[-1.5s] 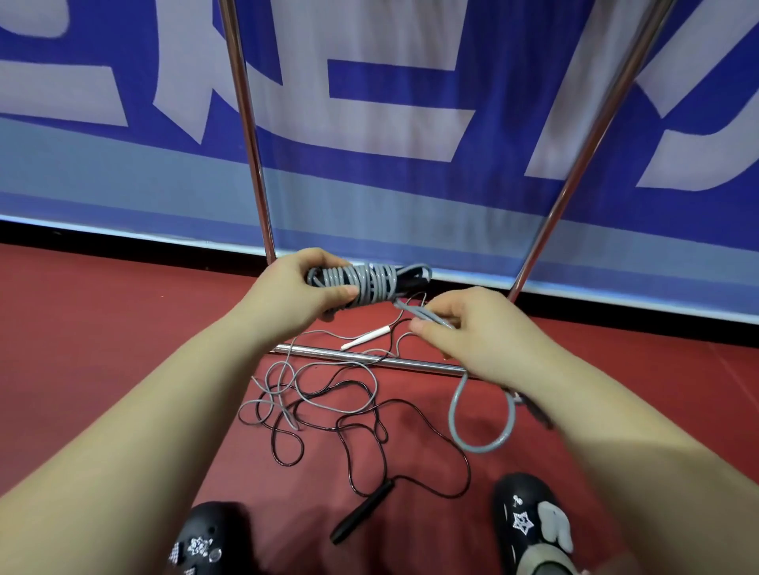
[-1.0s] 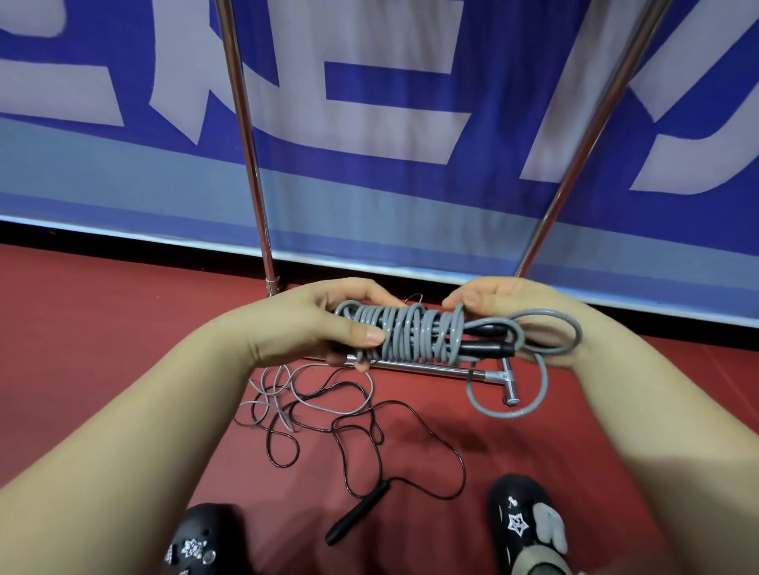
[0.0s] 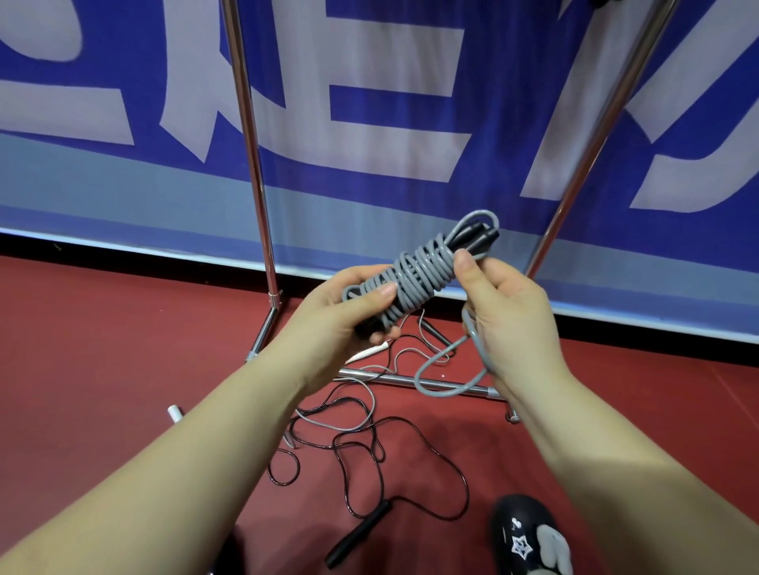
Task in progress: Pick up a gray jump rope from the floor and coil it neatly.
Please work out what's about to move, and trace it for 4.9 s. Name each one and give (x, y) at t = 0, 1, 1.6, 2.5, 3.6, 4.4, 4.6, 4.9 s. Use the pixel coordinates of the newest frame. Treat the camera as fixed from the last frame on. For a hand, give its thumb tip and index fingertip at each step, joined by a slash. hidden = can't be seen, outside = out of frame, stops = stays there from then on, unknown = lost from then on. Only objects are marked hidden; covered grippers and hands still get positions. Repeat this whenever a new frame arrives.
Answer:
gray jump rope with black handles: (417, 276) (338, 276) (394, 342) (388, 278) (401, 349) (426, 287) (439, 292) (426, 316)
left hand: (400, 293)/(404, 278) (326, 281)/(317, 270) (369, 352)/(384, 326) (364, 280)/(367, 272) (382, 355)/(390, 335) (399, 296)/(426, 314) (418, 303)/(442, 313) (448, 346)/(452, 331)
right hand: (457, 249)/(443, 268) (359, 351)/(349, 330) (454, 274)/(458, 298) (414, 313)/(400, 312) (433, 330)/(434, 323) (467, 258)/(455, 254) (508, 226)/(453, 253) (461, 237)/(422, 274)

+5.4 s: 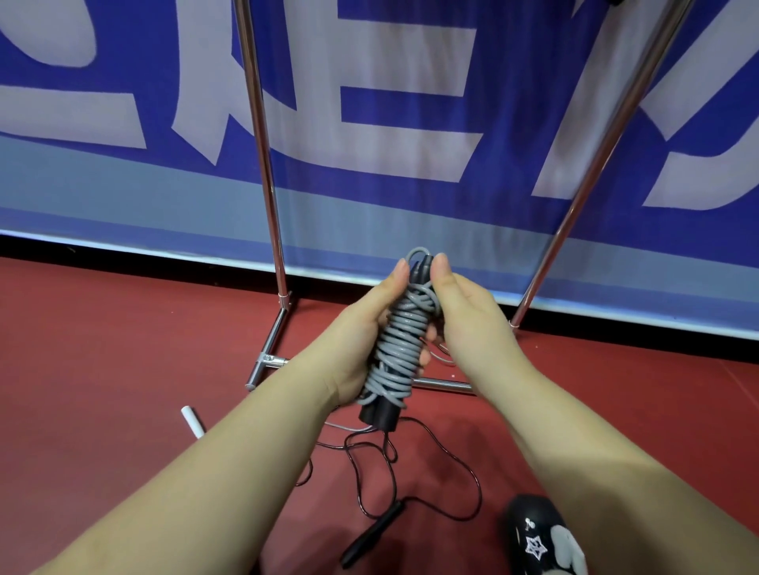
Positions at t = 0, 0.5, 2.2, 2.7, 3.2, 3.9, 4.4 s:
gray jump rope with black handles: (402, 341) (386, 332) (382, 376) (374, 366) (379, 347) (397, 343) (407, 344)
left hand: (409, 263)/(444, 317) (389, 251)/(431, 288) unknown
right hand: (429, 254)/(413, 303) (424, 279)/(409, 286) (437, 290)/(434, 276) (447, 296)/(428, 283) (444, 271)/(417, 281) (450, 272)/(456, 256) (442, 272)/(440, 258)

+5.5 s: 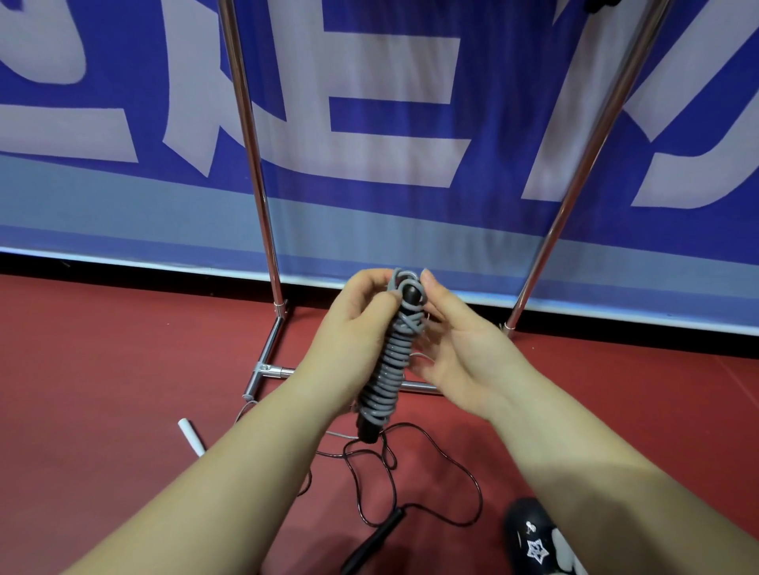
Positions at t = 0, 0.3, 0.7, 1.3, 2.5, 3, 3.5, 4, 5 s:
gray jump rope with black handles: (393, 358) (410, 357) (426, 361) (444, 374) (455, 362) (457, 356) (443, 335) (420, 328) (438, 334)
left hand: (398, 293)/(415, 287) (405, 294)/(415, 288) (402, 298)/(404, 300) (409, 313)/(418, 313) (421, 305)/(434, 324) (422, 302)/(427, 325) (409, 295)/(413, 316) (394, 305)/(400, 332) (419, 310)/(428, 351)
right hand: (417, 278)/(386, 295) (423, 266)/(370, 298) (406, 280)/(394, 328) (421, 287)/(399, 335) (428, 278)/(412, 309) (413, 354)/(408, 318) (414, 333)/(429, 300) (393, 331)/(407, 317) (407, 332)/(422, 349)

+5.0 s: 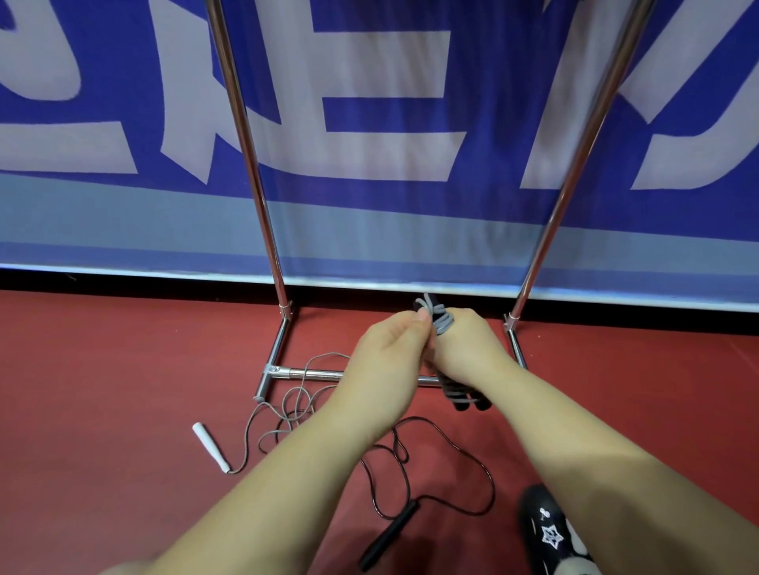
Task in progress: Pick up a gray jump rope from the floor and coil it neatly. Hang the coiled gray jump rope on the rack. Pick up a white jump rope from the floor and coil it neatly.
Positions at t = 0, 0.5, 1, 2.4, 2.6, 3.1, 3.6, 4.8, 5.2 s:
gray jump rope with black handles: (442, 330) (471, 338) (569, 280) outside outside outside outside hidden hidden
left hand: (423, 307)/(433, 347) (405, 296)/(425, 315) (477, 56)/(487, 103) outside outside outside outside (298, 371)/(293, 349) (274, 433)/(273, 435)
right hand: (412, 328)/(428, 344) (424, 349)/(448, 331) (511, 121)/(503, 179) outside outside outside outside (343, 369)/(342, 330) (299, 439)/(298, 413)

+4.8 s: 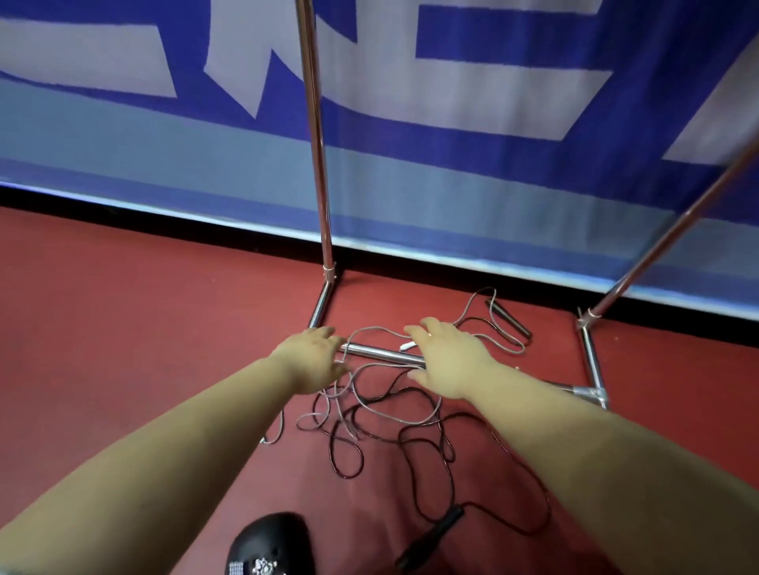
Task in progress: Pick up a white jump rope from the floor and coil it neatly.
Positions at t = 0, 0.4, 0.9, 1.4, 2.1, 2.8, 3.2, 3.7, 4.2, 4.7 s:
white-handled jump rope: (368, 389) (368, 389) (349, 393) (487, 352) (510, 363) (550, 326) (532, 340) (556, 342) (506, 347) (479, 342)
left hand: (352, 363)/(346, 333) (314, 416)/(313, 417) (333, 404)/(335, 409) (485, 303)/(500, 314) (494, 293)/(520, 296) (549, 365)/(564, 377) (529, 294)/(550, 306) (555, 304)/(598, 333) (537, 347)/(559, 371) (466, 289)/(486, 292)
right hand: (406, 370)/(406, 320) (343, 430)/(342, 399) (353, 433)/(364, 416) (476, 367)/(508, 308) (526, 349)/(544, 358) (660, 287)/(648, 304) (531, 404)/(534, 401) (608, 320)/(605, 329) (627, 283)/(584, 296) (468, 437)/(495, 399)

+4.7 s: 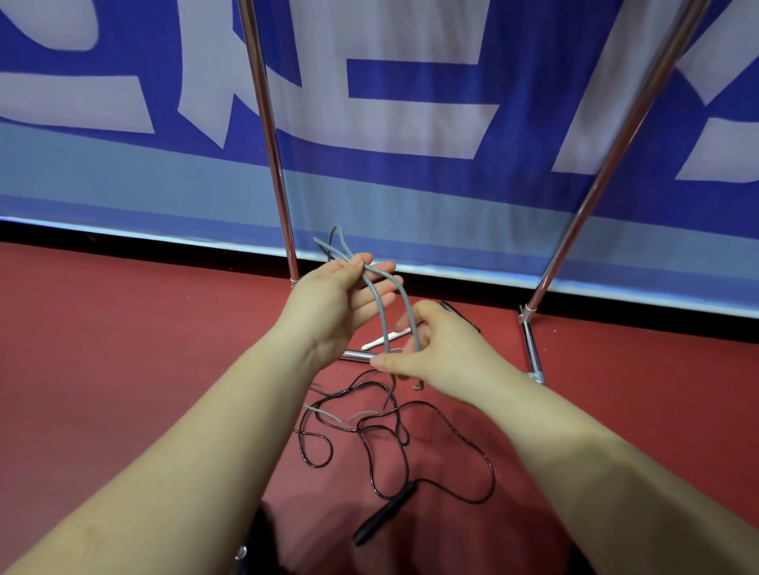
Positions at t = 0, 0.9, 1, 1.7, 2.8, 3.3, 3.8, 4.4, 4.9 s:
white-handled jump rope: (385, 302) (430, 299) (428, 311) (394, 335) (419, 339) (417, 337) (418, 336) (412, 338) (422, 350)
left hand: (362, 255)/(375, 256) (427, 291)/(442, 332) (435, 316)/(440, 348) (352, 257)/(369, 257) (396, 281)/(410, 294) (343, 244)/(367, 253) (423, 330)/(430, 344) (401, 285)/(423, 290) (394, 287)/(412, 297)
right hand: (364, 362)/(388, 337) (468, 263)/(462, 265) (492, 256)/(486, 257) (390, 357)/(395, 363) (400, 362)/(406, 355) (421, 315)/(410, 322) (485, 240)/(474, 239) (403, 356)/(413, 368) (443, 300)/(440, 306)

